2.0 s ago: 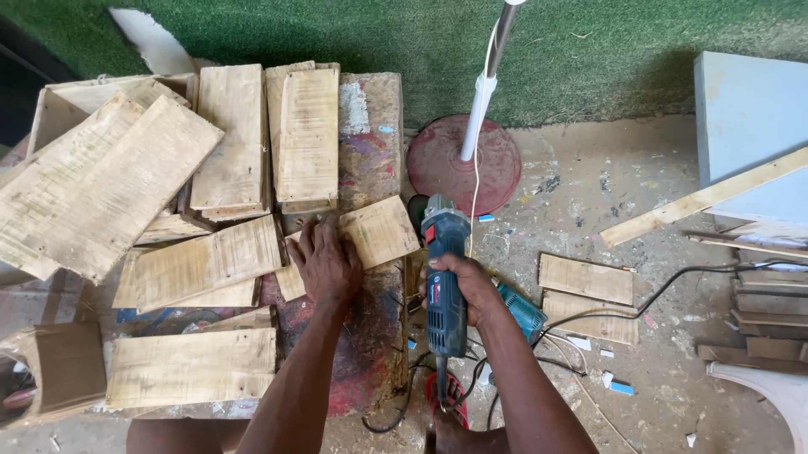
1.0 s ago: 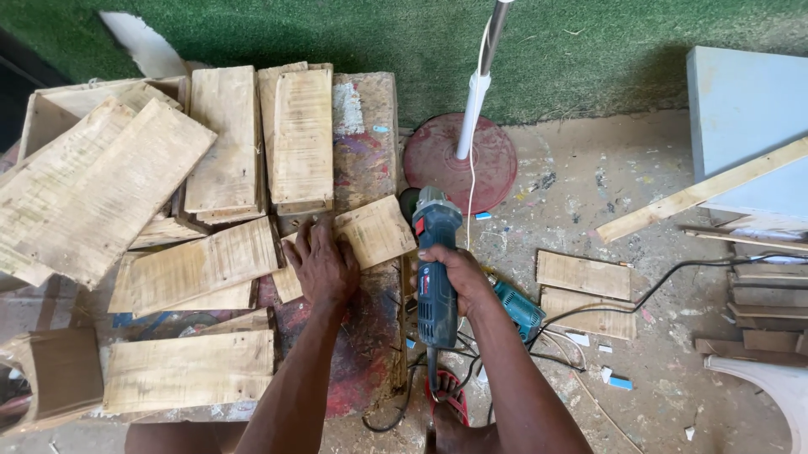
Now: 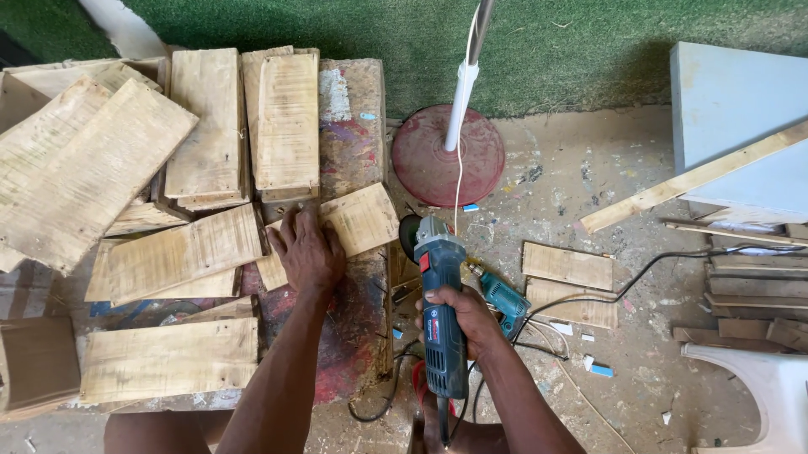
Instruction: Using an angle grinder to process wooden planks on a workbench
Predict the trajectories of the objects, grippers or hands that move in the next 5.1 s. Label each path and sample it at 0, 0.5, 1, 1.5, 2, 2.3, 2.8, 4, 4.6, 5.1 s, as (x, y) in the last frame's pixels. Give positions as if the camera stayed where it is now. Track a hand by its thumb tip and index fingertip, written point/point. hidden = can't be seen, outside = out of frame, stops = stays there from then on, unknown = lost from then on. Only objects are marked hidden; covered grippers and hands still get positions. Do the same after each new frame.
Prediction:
blue angle grinder: (442, 300) (443, 315) (436, 303) (445, 299) (447, 291) (447, 293) (443, 291) (430, 262) (437, 283) (435, 262)
right hand: (424, 297)/(422, 294) (429, 313)/(423, 303) (416, 302)/(414, 300) (420, 300)/(421, 300) (428, 290)/(430, 289) (427, 292)/(427, 290) (424, 290)/(424, 291) (413, 255)/(411, 261) (419, 279)/(418, 279) (416, 256)/(414, 260)

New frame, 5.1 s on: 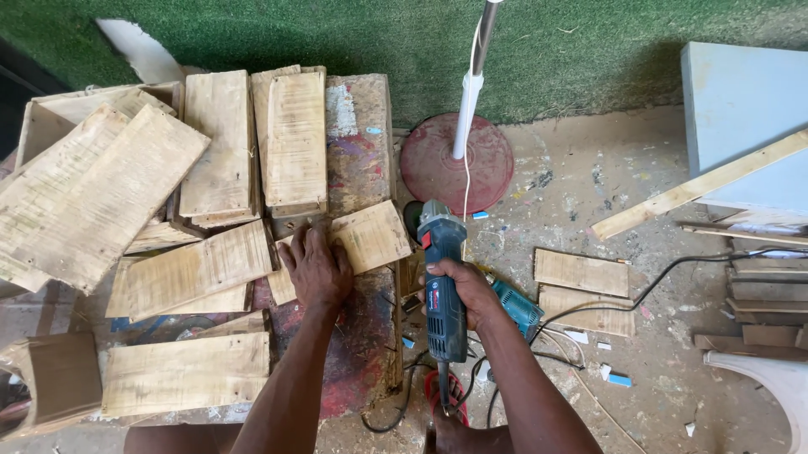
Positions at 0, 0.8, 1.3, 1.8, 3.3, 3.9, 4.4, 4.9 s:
blue angle grinder: (443, 275) (495, 281) (493, 284) (485, 294) (455, 283) (445, 258) (447, 265) (492, 271)
short wooden plank: (340, 250) (353, 275) (332, 275) (335, 269) (350, 238) (350, 236) (350, 237) (351, 257)
left hand: (341, 246)/(329, 225) (368, 251)/(351, 243) (329, 302)/(338, 307) (364, 302)/(351, 231) (376, 253)/(359, 216) (375, 254)/(359, 216) (375, 254)/(359, 216) (378, 268)/(346, 218)
right hand: (424, 269)/(422, 272) (481, 270)/(478, 272) (485, 274)/(481, 278) (463, 287)/(464, 287) (436, 275)/(433, 280) (424, 250)/(421, 257) (427, 256)/(426, 262) (475, 261)/(477, 264)

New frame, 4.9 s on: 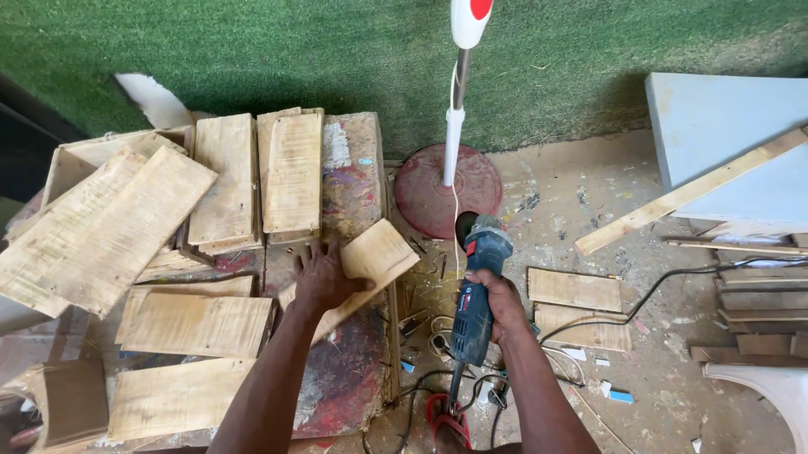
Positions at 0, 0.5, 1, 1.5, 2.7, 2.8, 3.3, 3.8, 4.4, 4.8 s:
blue angle grinder: (478, 285) (496, 286) (492, 287) (489, 286) (495, 263) (504, 263) (551, 266) (598, 297) (536, 405) (477, 362)
short wooden plank: (348, 277) (361, 301) (354, 313) (329, 298) (327, 299) (327, 299) (324, 303) (325, 294) (316, 283) (315, 281)
left hand: (373, 287)/(343, 242) (335, 326)/(352, 303) (326, 340)/(337, 325) (318, 331)/(336, 299) (480, 342)/(465, 317) (482, 344)/(470, 313) (368, 332)/(365, 264) (355, 300)/(359, 292) (332, 299)/(351, 285) (341, 299)/(346, 283)
right hand: (462, 276)/(465, 280) (487, 275)/(481, 279) (482, 278)/(480, 283) (477, 276)/(476, 278) (468, 269)/(478, 266) (478, 265)/(489, 267) (523, 261)/(544, 253) (570, 312)/(586, 286) (508, 416)/(520, 389) (449, 375)/(465, 350)

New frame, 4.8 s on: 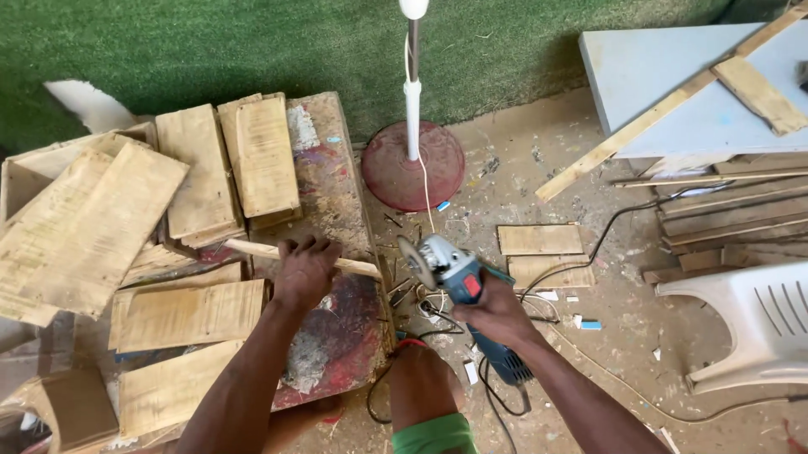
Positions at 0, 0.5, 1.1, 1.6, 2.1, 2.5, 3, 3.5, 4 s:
blue angle grinder: (471, 299) (446, 278) (445, 279) (447, 280) (446, 280) (445, 283) (448, 285) (449, 283) (448, 292)
right hand: (448, 314)/(458, 291) (422, 288)/(442, 267) (422, 286)/(441, 264) (420, 288)/(439, 268) (416, 289)/(438, 269) (418, 291)/(438, 271) (421, 291)/(442, 274) (419, 291)/(441, 276) (427, 303)/(440, 285)

